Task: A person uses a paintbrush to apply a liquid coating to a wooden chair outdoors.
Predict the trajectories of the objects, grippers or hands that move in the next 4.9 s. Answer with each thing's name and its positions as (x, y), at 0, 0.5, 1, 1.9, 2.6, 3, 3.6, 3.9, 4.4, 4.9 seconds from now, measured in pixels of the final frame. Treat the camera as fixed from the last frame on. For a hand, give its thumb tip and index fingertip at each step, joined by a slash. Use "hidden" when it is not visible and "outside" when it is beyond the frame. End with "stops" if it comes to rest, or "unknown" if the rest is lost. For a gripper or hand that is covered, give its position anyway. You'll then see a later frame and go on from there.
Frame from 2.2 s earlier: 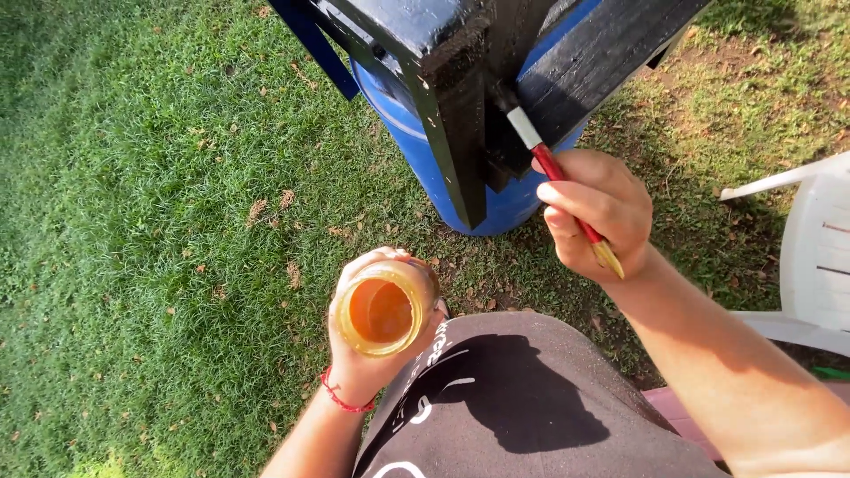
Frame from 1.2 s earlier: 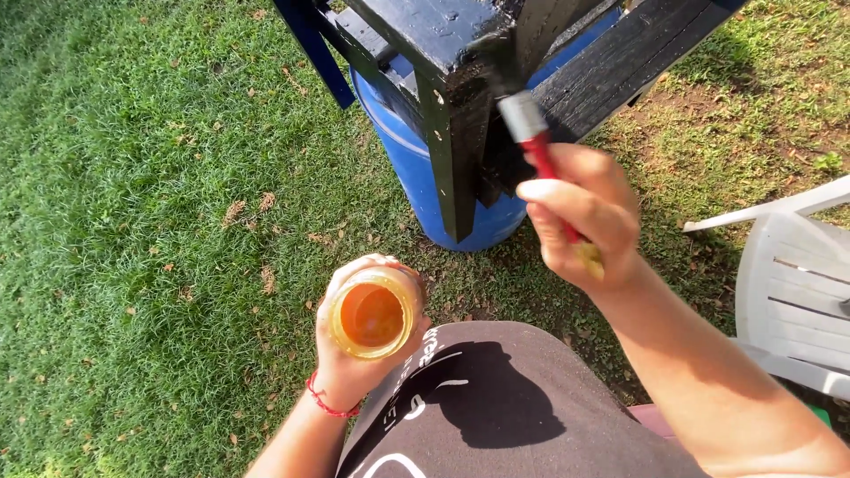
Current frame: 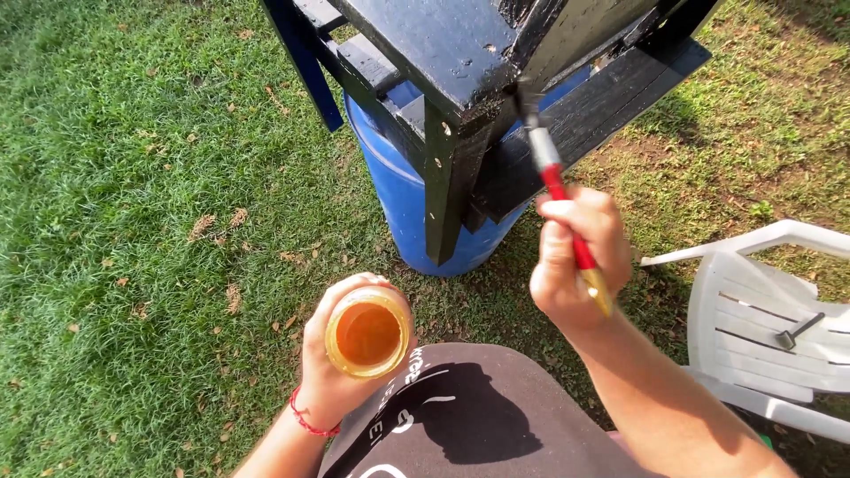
red-handled paintbrush: (556, 190) (515, 201) (521, 222) (547, 226) (512, 213) (569, 186) (595, 169) (568, 189) (585, 191) (613, 178)
glass jar of amber varnish: (369, 328) (366, 325) (372, 321) (360, 327) (360, 332) stops
right hand: (554, 229)/(547, 219) (516, 241)/(507, 229) (534, 258)/(522, 250) (538, 254)/(532, 257) (509, 242)/(499, 243) (562, 225)/(554, 229) (601, 197)/(587, 199) (579, 213)/(567, 222) (591, 212)/(582, 219) (628, 212)/(611, 208)

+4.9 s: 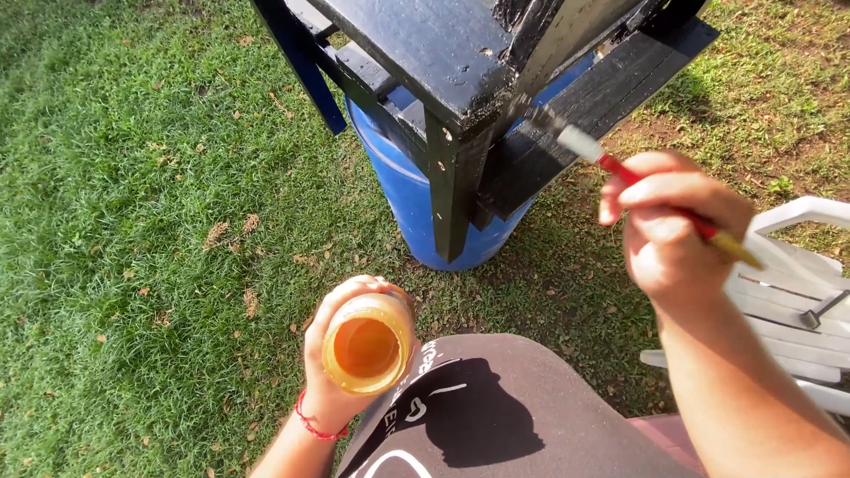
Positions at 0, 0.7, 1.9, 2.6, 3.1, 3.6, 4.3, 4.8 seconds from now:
red-handled paintbrush: (620, 171) (653, 188) (501, 203) (494, 214) (529, 204) (526, 223) (534, 243) (541, 233)
glass jar of amber varnish: (368, 339) (352, 338) (355, 368) (355, 371) (326, 337) (272, 258) (337, 236) (349, 216)
left hand: (414, 352)/(368, 285) (399, 348)/(354, 285) (405, 370)/(361, 310) (404, 373)/(364, 315) (379, 345)/(341, 285) (324, 280)/(302, 217) (374, 270)/(365, 205) (377, 255)/(374, 186)
right hand: (637, 205)/(620, 203) (675, 205)/(670, 191) (501, 234)/(494, 222) (496, 221)/(495, 220) (546, 204)/(537, 228) (546, 225)/(531, 235) (535, 239)/(532, 245) (528, 229)/(526, 232)

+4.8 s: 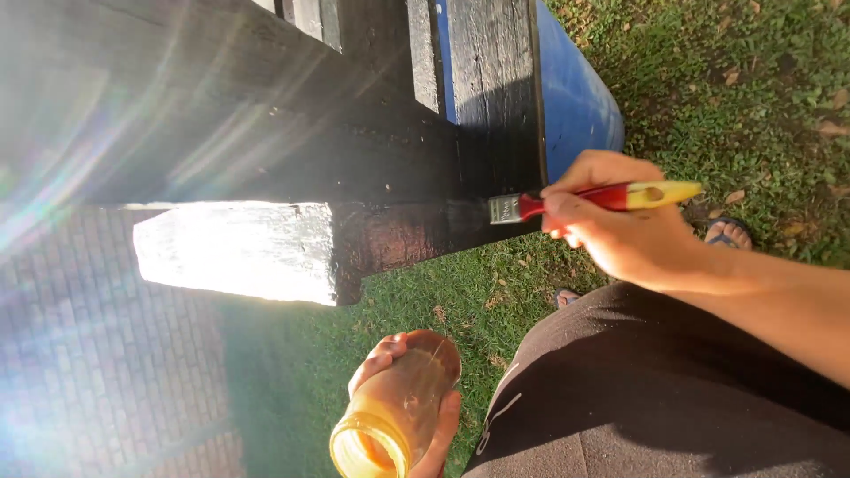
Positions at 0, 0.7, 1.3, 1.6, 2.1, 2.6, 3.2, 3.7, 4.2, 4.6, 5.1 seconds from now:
red-handled paintbrush: (564, 200) (509, 250) (516, 253) (448, 230) (459, 184) (489, 198) (533, 206) (528, 253) (522, 224) (554, 227) (490, 272)
glass jar of amber varnish: (396, 406) (356, 410) (348, 409) (343, 406) (339, 408) (338, 410) (349, 405) (358, 403) (360, 404) (356, 408) (350, 427)
left hand: (453, 400)/(388, 358) (408, 405)/(354, 363) (391, 406)/(340, 367) (387, 402)/(337, 364) (386, 399)/(331, 364) (390, 408)/(330, 369) (398, 407)/(342, 366) (398, 411)/(342, 366) (397, 414)/(342, 372) (403, 416)/(350, 369) (399, 428)/(347, 386)
right hand: (547, 212)/(548, 219) (540, 226)/(541, 278) (527, 230)/(538, 254) (461, 236)/(466, 224) (493, 198)/(467, 180) (495, 175)/(502, 198) (526, 195)/(530, 212) (526, 266)/(517, 253) (522, 213)/(519, 232) (552, 231)/(550, 238) (489, 276)/(476, 268)

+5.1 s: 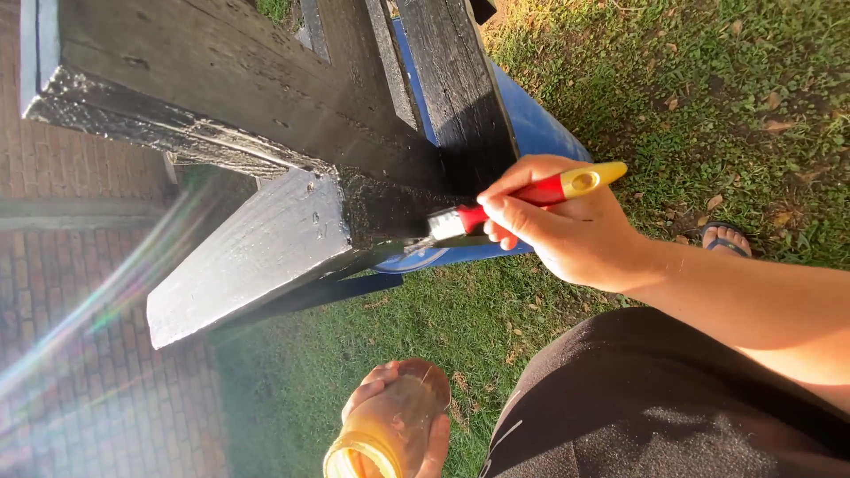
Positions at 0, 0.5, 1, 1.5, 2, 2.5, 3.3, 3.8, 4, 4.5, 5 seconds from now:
red-handled paintbrush: (498, 207) (532, 193) (527, 191) (546, 201) (524, 188) (537, 192) (577, 197) (553, 192) (573, 199) (682, 180) (454, 440)
glass jar of amber varnish: (389, 425) (384, 433) (390, 424) (386, 420) (389, 420) (395, 415) (409, 403) (407, 394) (409, 395) (450, 359) (463, 360)
left hand: (441, 420)/(380, 382) (437, 421)/(376, 387) (445, 414)/(385, 378) (438, 413)/(382, 375) (441, 414)/(380, 378) (448, 410)/(389, 372) (459, 406)/(402, 363) (456, 397)/(400, 353) (457, 394)/(402, 352) (500, 355)/(442, 313) (492, 377)/(459, 331)
right hand: (498, 210)/(485, 209) (524, 190)/(525, 199) (520, 199)/(511, 198) (545, 212)/(531, 208) (536, 192)/(522, 189) (543, 179)/(527, 192) (573, 194)/(570, 205) (558, 183)/(552, 193) (568, 193)/(561, 199) (693, 176)/(669, 178) (456, 471)/(442, 412)

